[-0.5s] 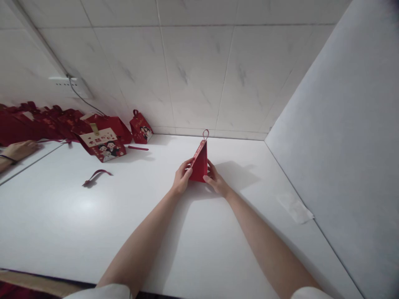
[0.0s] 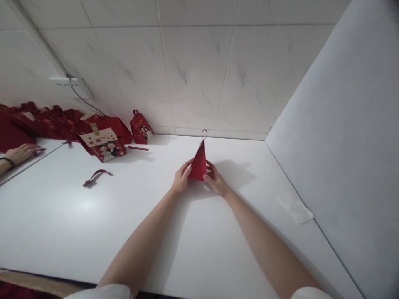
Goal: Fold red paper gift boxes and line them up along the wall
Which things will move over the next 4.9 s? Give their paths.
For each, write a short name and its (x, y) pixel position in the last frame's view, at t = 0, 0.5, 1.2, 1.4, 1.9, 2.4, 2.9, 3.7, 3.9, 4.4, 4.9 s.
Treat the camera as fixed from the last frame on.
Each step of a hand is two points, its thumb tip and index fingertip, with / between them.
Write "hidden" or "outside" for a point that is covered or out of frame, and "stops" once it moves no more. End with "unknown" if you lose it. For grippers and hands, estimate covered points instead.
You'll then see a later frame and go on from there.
red floral gift box with red loop: (199, 164) (197, 163) (206, 162) (206, 162) (205, 162) (208, 165) (205, 166) (204, 167) (206, 169) (203, 175) (202, 165)
left hand: (191, 166)/(196, 161) (180, 161)/(188, 159) (192, 166)/(192, 159) (192, 166)/(192, 159) (192, 166)/(193, 160) (191, 175)/(197, 163) (194, 174)/(196, 161) (183, 164)/(194, 163) (192, 169)/(196, 162) (193, 169)/(201, 168) (192, 166)/(198, 170)
right hand: (204, 176)/(206, 161) (210, 170)/(211, 163) (217, 165)/(214, 160) (217, 164)/(214, 160) (216, 165)/(215, 159) (221, 164)/(216, 162) (215, 169)/(212, 165) (222, 166)/(215, 164) (225, 165)/(217, 162) (225, 165)/(222, 173) (221, 164)/(214, 164)

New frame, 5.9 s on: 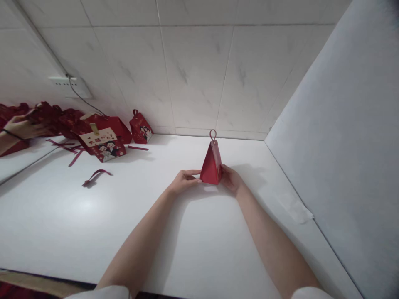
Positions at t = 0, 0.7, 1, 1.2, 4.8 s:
red floral gift box with red loop: (211, 164) (201, 164) (201, 164) (201, 164) hidden
left hand: (202, 182)/(205, 173) (190, 165)/(194, 160) (190, 164)/(194, 160) (190, 164)/(194, 161) (89, 141)/(71, 132)
right hand: (221, 164)/(217, 165) (213, 172)/(214, 162) (213, 171)/(213, 164) (213, 171)/(213, 164) (202, 176)/(199, 182)

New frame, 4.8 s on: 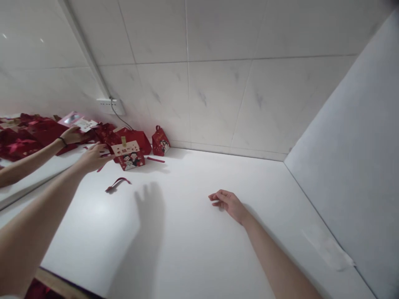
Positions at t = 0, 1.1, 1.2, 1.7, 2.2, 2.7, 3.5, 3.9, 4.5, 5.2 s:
bride-and-groom gift box with gold loop: (128, 155) (212, 213) (212, 215) (218, 212) (220, 211) (222, 206) (214, 206) (224, 213) (218, 216) (217, 207)
left hand: (122, 151)/(109, 143) (207, 200)/(208, 196) (210, 199)/(208, 202) (216, 199)/(204, 201) (220, 198)/(211, 203) (220, 193)/(222, 191) (210, 192)/(213, 191) (215, 184)/(218, 188) (218, 174)/(215, 183) (218, 174)/(215, 181)
right hand: (218, 193)/(215, 200) (239, 178)/(231, 176) (228, 197)/(220, 185) (219, 191)/(211, 191) (222, 186)/(213, 186) (231, 193)/(236, 201) (229, 189)/(219, 189) (226, 188)/(220, 179) (228, 185)/(220, 179) (224, 187)/(227, 179)

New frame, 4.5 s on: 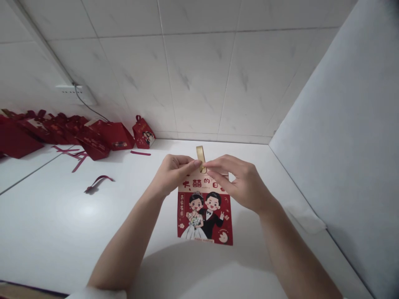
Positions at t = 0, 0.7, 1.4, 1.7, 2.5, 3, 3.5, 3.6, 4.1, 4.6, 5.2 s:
bride-and-groom gift box with gold loop: (204, 207) (203, 197) (204, 196) (206, 191) (207, 208) (207, 206) (209, 199) (209, 199) (209, 203) (208, 212) (209, 215)
left hand: (203, 162)/(201, 172) (202, 162)/(200, 170) (205, 173)/(205, 175) (206, 173)/(204, 176) (201, 190)/(204, 192) (196, 193)/(203, 195) (201, 184)/(203, 188) (201, 184)/(204, 186) (206, 193)/(205, 192) (202, 195)/(203, 197) (198, 196)/(201, 198)
right hand: (213, 173)/(204, 167) (210, 175)/(212, 167) (215, 175)/(214, 173) (216, 172)/(214, 174) (213, 188)/(212, 192) (212, 189)/(212, 192) (216, 182)/(213, 184) (216, 182)/(213, 184) (218, 186)/(214, 188) (216, 189)/(214, 193) (218, 192)/(215, 194)

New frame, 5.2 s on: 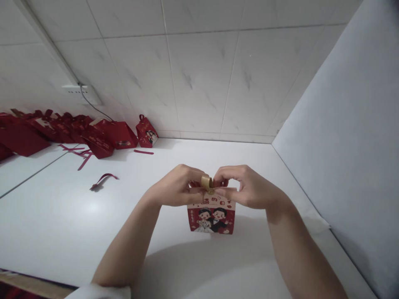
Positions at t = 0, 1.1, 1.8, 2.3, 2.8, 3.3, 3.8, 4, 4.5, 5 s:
bride-and-groom gift box with gold loop: (212, 212) (211, 209) (207, 189) (208, 197) (208, 199) (210, 194) (210, 186) (212, 167) (211, 173) (210, 180)
left hand: (202, 194)/(205, 195) (208, 190)/(210, 191) (199, 189)/(203, 177) (206, 180)/(206, 185) (205, 184)/(199, 189) (187, 193)/(192, 182) (201, 183)/(193, 189) (200, 163)/(199, 165) (201, 174)/(199, 177) (198, 173)/(205, 172)
right hand: (220, 189)/(218, 192) (218, 187)/(221, 191) (218, 175)/(214, 171) (212, 171)/(208, 153) (215, 172)/(210, 167) (225, 185)/(224, 187) (226, 181)/(232, 186) (226, 159)/(223, 162) (217, 178)/(218, 173) (224, 186)/(217, 173)

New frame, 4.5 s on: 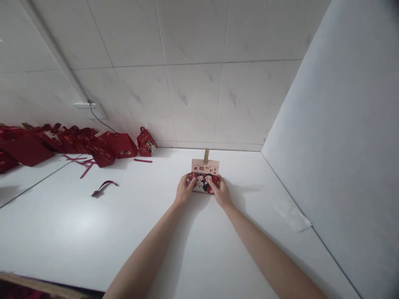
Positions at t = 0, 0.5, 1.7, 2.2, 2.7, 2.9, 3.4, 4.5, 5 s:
left hand: (196, 178)/(193, 181) (192, 177)/(199, 176) (195, 177)/(195, 177) (197, 176)/(199, 173) (197, 180)/(195, 178) (199, 183)/(195, 180) (206, 185)/(203, 187) (203, 181)/(203, 172) (198, 178)/(200, 177)
right hand: (209, 181)/(210, 177) (213, 186)/(209, 176) (216, 177)/(213, 179) (215, 177)/(214, 171) (216, 181)/(222, 172) (214, 182)/(219, 179) (214, 184)/(213, 178) (224, 178)/(223, 177) (220, 179)/(218, 177)

